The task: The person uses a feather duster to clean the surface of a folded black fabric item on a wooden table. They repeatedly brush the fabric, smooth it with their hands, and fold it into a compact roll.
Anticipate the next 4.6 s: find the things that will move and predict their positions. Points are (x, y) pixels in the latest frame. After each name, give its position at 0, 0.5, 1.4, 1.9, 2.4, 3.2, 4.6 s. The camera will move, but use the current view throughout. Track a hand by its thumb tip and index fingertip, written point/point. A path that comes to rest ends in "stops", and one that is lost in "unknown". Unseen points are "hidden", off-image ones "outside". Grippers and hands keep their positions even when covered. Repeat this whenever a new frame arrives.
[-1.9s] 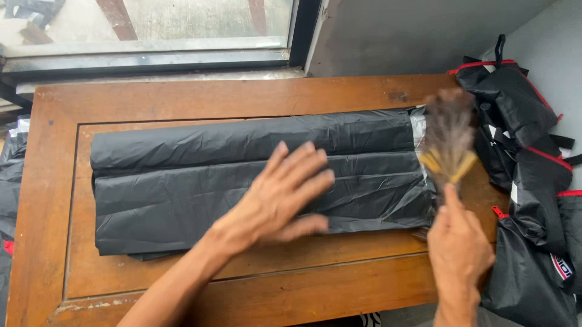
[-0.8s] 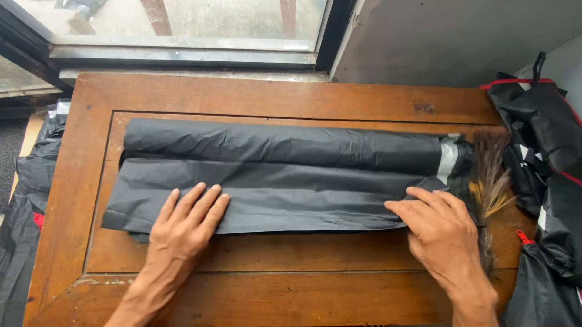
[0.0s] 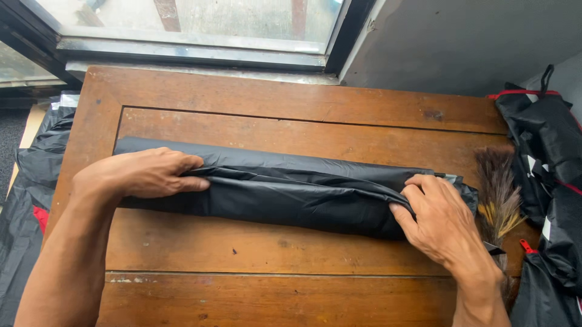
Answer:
folded black fabric with silver stripe: (291, 191) (290, 185) (283, 183) (275, 182) (274, 190) (301, 191) (343, 190)
brown feather duster: (497, 213) (497, 213) (497, 213) (497, 213) (541, 208) (409, 181) (390, 138)
left hand: (207, 186)/(187, 185) (245, 168)/(235, 155) (339, 166)/(319, 161) (340, 165)/(318, 155) (344, 174)/(316, 162) (368, 166)/(336, 159) (370, 176)/(359, 164)
right hand: (395, 207)/(408, 200) (384, 186)/(404, 189) (382, 157)/(387, 160) (498, 195)/(506, 182) (499, 256)/(524, 225) (403, 225)/(403, 199) (388, 175)/(400, 155)

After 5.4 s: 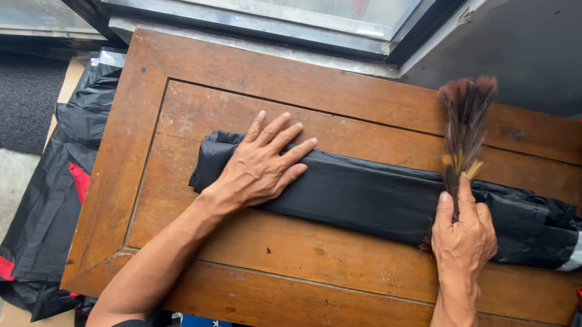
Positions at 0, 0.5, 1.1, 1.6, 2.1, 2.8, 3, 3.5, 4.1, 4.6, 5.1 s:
folded black fabric with silver stripe: (382, 200) (380, 197) (377, 194) (398, 200) (385, 199) (397, 192) (370, 188) (307, 173) (311, 173) (308, 175) (295, 179)
brown feather duster: (461, 163) (384, 160) (500, 188) (344, 168) (336, 157) (509, 175) (486, 177) (499, 177) (529, 183) (481, 199) (554, 235)
left hand: (306, 167)/(316, 141) (305, 165)/(314, 137) (301, 164)/(312, 136) (318, 167)/(321, 137) (281, 159)/(285, 130) (324, 177)/(325, 138) (309, 172)/(314, 132) (383, 179)/(383, 142) (387, 180)/(391, 143) (384, 180)/(388, 144) (369, 217)/(362, 171)
right hand: (446, 196)/(466, 176) (372, 197)/(382, 171) (485, 219)/(495, 197) (346, 198)/(349, 171) (341, 189)/(340, 165) (495, 202)/(505, 180) (469, 203)/(478, 183) (481, 207)/(494, 183) (494, 221)/(522, 203) (473, 236)/(479, 214) (534, 265)/(549, 245)

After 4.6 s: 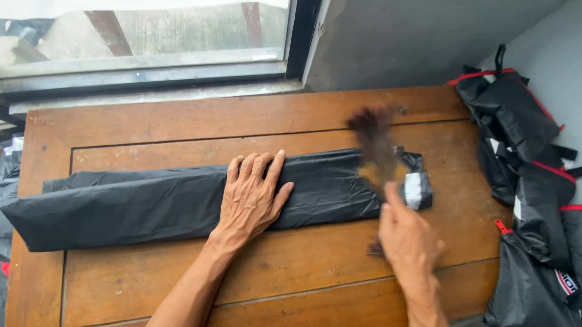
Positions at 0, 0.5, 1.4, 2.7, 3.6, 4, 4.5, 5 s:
folded black fabric with silver stripe: (218, 200) (217, 207) (260, 211) (269, 200) (294, 195) (285, 196) stops
brown feather duster: (382, 173) (447, 183) (460, 168) (458, 189) (399, 185) (453, 199) (449, 207) (449, 207)
left hand: (290, 183)/(281, 151) (296, 219)/(278, 180) (352, 228)/(361, 196) (367, 223)/(384, 200) (360, 221)/(363, 179) (357, 221)/(360, 185) (352, 228)/(357, 185) (370, 209)/(345, 164)
right hand: (386, 206)/(388, 185) (443, 214)/(450, 193) (440, 214)/(460, 190) (457, 215)/(461, 194) (407, 218)/(404, 194) (440, 235)/(448, 212) (333, 174)/(339, 144) (322, 182)/(325, 153)

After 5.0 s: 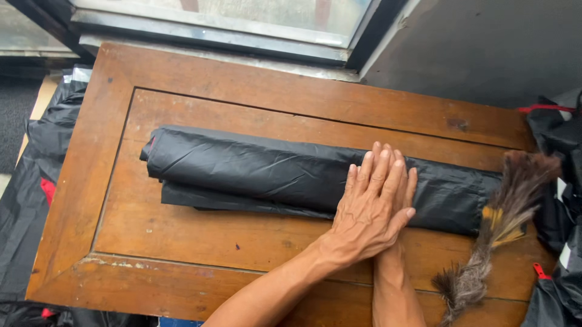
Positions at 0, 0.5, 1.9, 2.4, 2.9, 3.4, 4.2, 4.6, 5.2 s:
folded black fabric with silver stripe: (327, 182) (325, 178) (311, 181) (283, 180) (261, 186) (304, 192) (303, 184) (305, 180) (307, 181)
left hand: (414, 211)/(399, 161) (395, 198)/(370, 150) (312, 179)/(292, 141) (188, 166)/(148, 137) (175, 171)/(160, 140) (186, 171)/(178, 140) (186, 165)/(188, 123) (256, 173)/(249, 138) (297, 179)/(295, 141)
right hand: (363, 175)/(373, 147) (356, 172)/(373, 147) (310, 156)/(334, 129) (292, 159)/(311, 134) (133, 167)/(173, 123) (220, 184)/(244, 140) (236, 162)/(264, 133) (255, 168)/(272, 135) (356, 169)/(385, 145)

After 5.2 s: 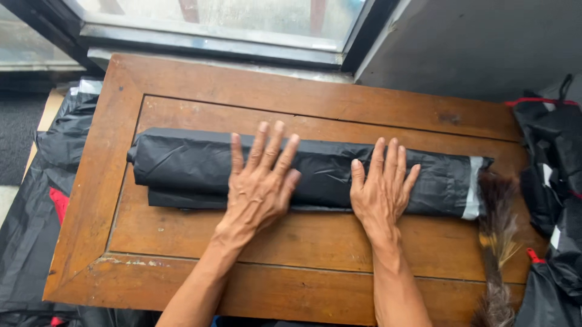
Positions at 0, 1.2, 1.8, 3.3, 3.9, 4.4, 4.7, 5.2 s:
folded black fabric with silver stripe: (309, 175) (313, 176) (316, 171) (290, 164) (285, 165) (280, 165) (279, 164) (317, 157)
brown feather duster: (497, 245) (497, 245) (497, 245) (495, 241) (415, 181) (372, 195) (454, 184) (438, 183)
left hand: (299, 172)/(297, 136) (320, 212)/(321, 160) (319, 207)/(321, 158) (371, 193)/(383, 157) (371, 203)/(380, 160) (360, 200)/(356, 174) (374, 199)/(383, 159) (342, 190)/(347, 147)
right hand: (355, 164)/(381, 141) (358, 161)/(382, 140) (358, 161)/(384, 141) (480, 263)/(509, 241) (418, 205)/(415, 180) (377, 222)/(372, 189) (454, 202)/(456, 181) (441, 202)/(438, 178)

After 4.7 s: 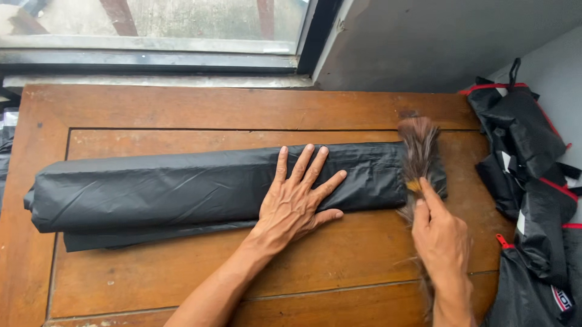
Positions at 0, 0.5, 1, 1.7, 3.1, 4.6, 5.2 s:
folded black fabric with silver stripe: (236, 191) (277, 178) (274, 178) (279, 178) (278, 178) (287, 172) (279, 173)
brown feather duster: (420, 184) (404, 185) (382, 177) (353, 192) (391, 185) (408, 195) (441, 220)
left hand: (343, 213)/(346, 171) (309, 208)/(307, 164) (309, 209)/(307, 166) (309, 209)/(308, 167) (307, 211)/(306, 168) (316, 205)/(313, 162) (315, 207)/(311, 162)
right hand: (422, 204)/(421, 181) (409, 205)/(404, 180) (383, 192)/(384, 172) (363, 210)/(356, 188) (391, 200)/(395, 180) (407, 215)/(416, 189) (426, 200)/(458, 178)

